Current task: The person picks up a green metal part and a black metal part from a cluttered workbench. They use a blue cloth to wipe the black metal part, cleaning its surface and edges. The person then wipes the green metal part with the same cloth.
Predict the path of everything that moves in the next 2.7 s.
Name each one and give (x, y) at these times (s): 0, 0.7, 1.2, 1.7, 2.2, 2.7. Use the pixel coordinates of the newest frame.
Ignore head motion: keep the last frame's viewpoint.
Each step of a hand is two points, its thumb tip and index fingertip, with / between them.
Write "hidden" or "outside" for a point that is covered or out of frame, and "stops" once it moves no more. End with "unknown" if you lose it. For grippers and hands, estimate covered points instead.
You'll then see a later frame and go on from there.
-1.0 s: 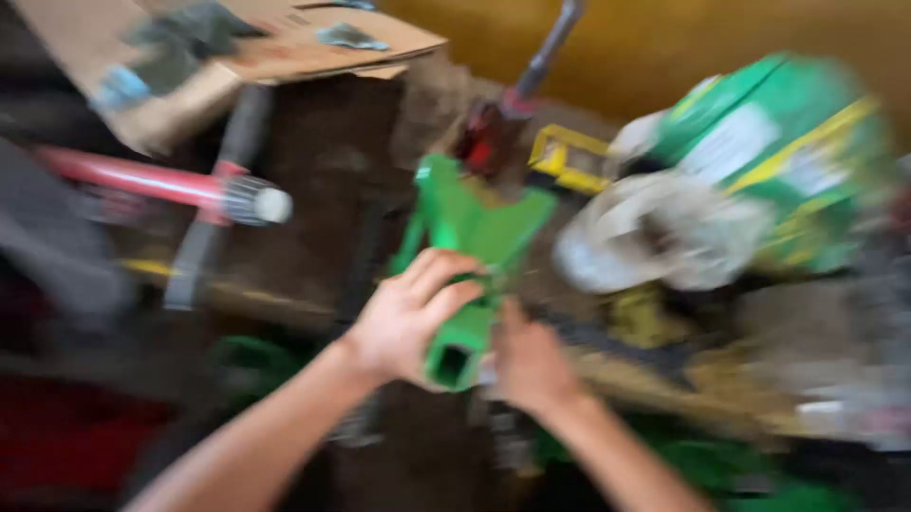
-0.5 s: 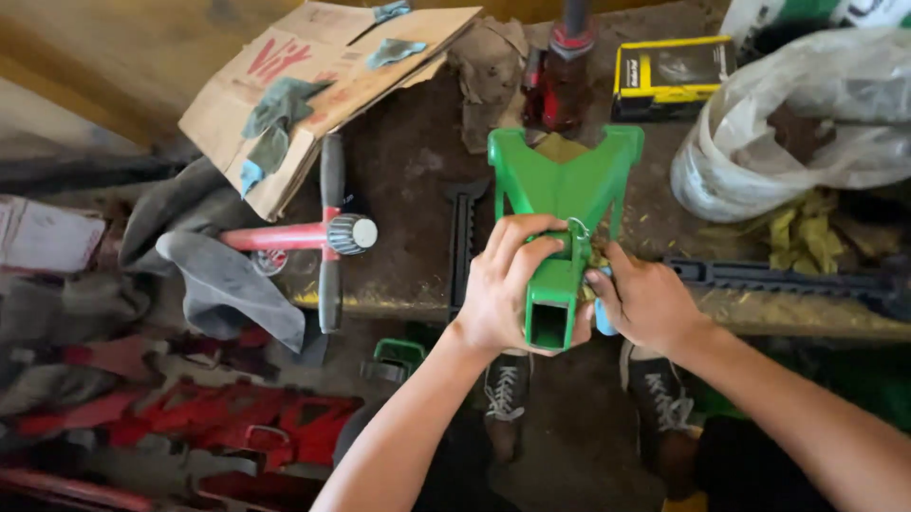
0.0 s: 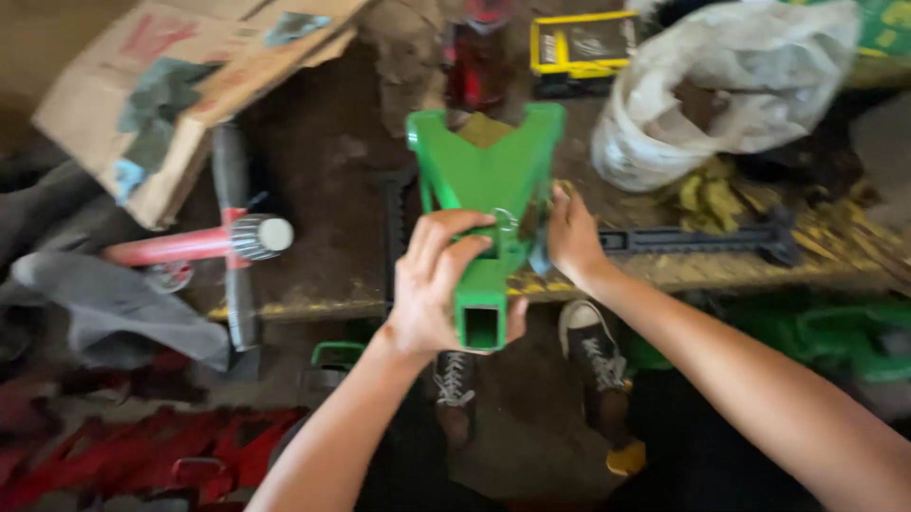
blue and yellow cloth wad: (541, 242) (539, 108) (472, 207) (482, 185) (503, 164) (480, 144)
left hand: (519, 291)/(486, 237) (519, 297)/(484, 239) (529, 307)/(486, 233) (528, 321)/(503, 196) (481, 291)/(490, 171) (460, 206)/(455, 176)
right hand: (556, 193)/(555, 190) (537, 118)/(549, 98) (499, 223)/(466, 189) (524, 206)/(492, 102) (469, 318)/(464, 244) (468, 323)/(470, 273)

